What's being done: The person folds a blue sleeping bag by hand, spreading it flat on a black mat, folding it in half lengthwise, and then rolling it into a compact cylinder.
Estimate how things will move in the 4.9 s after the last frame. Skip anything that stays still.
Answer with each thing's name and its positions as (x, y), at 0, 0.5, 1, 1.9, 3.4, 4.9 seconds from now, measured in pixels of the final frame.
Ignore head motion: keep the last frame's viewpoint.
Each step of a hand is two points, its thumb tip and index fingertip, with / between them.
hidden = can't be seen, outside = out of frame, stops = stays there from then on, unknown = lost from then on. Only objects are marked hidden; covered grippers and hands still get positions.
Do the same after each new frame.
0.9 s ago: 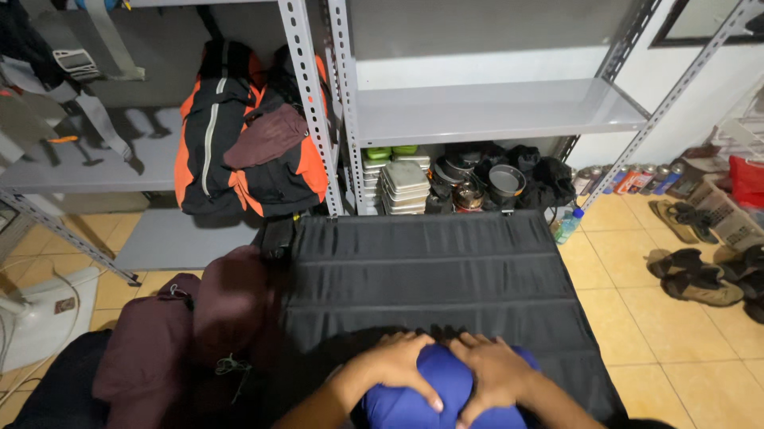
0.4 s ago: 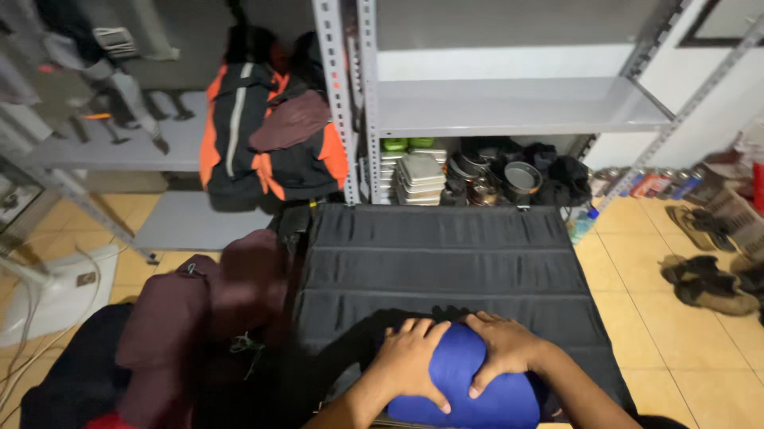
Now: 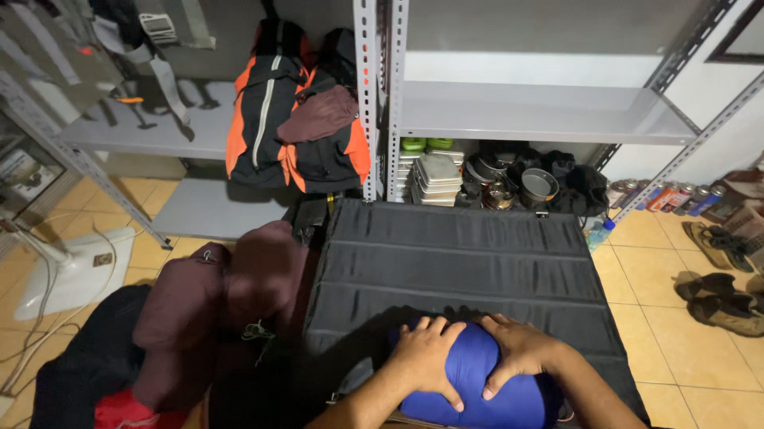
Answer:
blue sleeping bag: (475, 377) (475, 371) (481, 371) (486, 345) (482, 328) (512, 311)
left hand: (459, 412)/(463, 323) (455, 398)/(458, 319) (449, 353)/(433, 312) (424, 399)/(402, 350) (452, 413)/(424, 365) (402, 264)/(413, 256)
right hand: (489, 399)/(473, 325) (472, 408)/(470, 320) (516, 371)/(544, 354) (592, 389)/(564, 368) outside/(536, 389) (600, 383)/(665, 338)

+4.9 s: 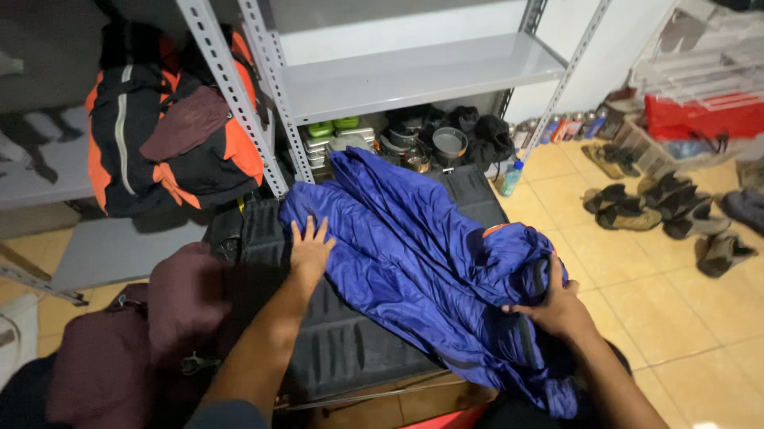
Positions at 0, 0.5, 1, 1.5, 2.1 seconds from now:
blue sleeping bag: (430, 268) (384, 283) (391, 283) (378, 281) (372, 272)
left hand: (323, 253)/(334, 241) (299, 380)/(281, 359) (229, 315)/(237, 286) (184, 349)/(183, 340) (186, 348)/(192, 336)
right hand: (510, 310)/(554, 255) (495, 265)/(514, 210) (469, 315)/(466, 267) (524, 304)/(517, 292) (520, 294)/(502, 266)

